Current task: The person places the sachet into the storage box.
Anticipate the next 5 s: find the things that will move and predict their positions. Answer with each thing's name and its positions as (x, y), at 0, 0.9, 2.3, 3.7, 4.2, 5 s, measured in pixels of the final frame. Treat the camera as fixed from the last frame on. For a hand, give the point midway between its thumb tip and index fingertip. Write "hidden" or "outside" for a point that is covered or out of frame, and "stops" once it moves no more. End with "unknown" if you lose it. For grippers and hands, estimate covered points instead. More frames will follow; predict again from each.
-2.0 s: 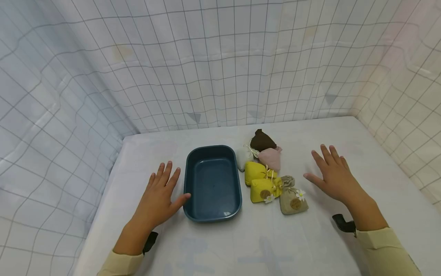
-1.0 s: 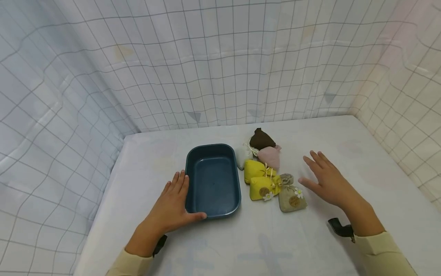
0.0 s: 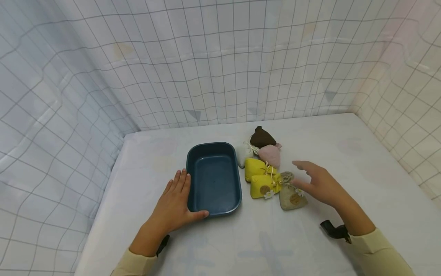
beige sachet with white flower: (292, 197) (292, 197) (292, 197) (292, 197) (291, 192) (291, 186)

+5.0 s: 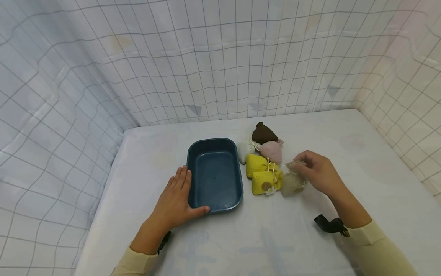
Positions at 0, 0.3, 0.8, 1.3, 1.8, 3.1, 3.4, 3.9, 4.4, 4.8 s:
beige sachet with white flower: (293, 183) (294, 177) (286, 165) (269, 155) (249, 150) (215, 148) (206, 153) stops
right hand: (285, 164) (286, 159) (279, 147) (260, 135) (239, 130) (203, 129) (195, 135) (195, 137) stops

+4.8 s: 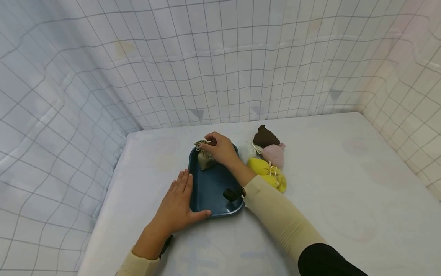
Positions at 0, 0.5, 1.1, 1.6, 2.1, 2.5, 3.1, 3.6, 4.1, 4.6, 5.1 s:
right hand: (196, 142) (200, 138) (223, 126) (251, 128) (274, 146) (279, 162) (274, 174) (271, 177) (272, 177) (270, 173) (265, 171)

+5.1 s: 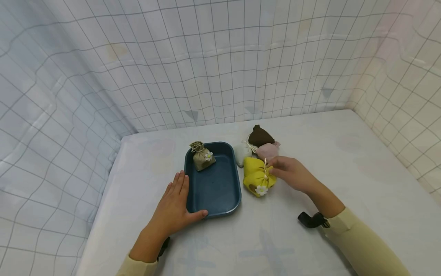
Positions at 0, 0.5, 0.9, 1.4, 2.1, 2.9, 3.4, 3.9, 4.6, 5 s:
yellow sachet with white flower: (259, 182) (262, 181) (262, 178) (263, 169) (253, 164) (241, 152) (235, 146) (229, 143) (221, 150) (221, 155)
right hand: (261, 170) (261, 169) (261, 165) (261, 157) (253, 149) (238, 137) (232, 130) (223, 127) (212, 134) (211, 141)

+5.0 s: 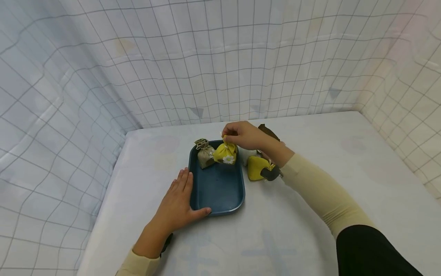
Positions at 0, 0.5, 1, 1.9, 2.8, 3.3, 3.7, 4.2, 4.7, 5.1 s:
right hand: (217, 139) (217, 138) (214, 140) (223, 131) (267, 136) (274, 135) (277, 140) (276, 136) (262, 125) (256, 125)

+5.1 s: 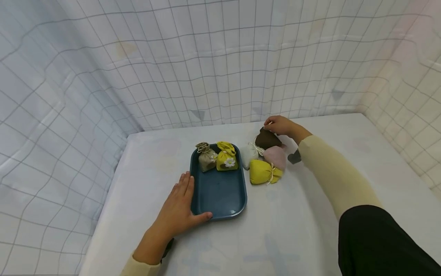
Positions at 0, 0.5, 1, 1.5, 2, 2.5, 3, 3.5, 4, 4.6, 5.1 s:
dark brown sachet: (267, 140) (266, 139) (267, 140) (267, 139) (267, 136) (266, 133) (264, 132) (258, 138) (237, 148) (216, 163) (209, 171)
right hand: (257, 127) (257, 129) (258, 128) (259, 124) (262, 120) (263, 119) (261, 117) (254, 122) (232, 130) (207, 146) (199, 152)

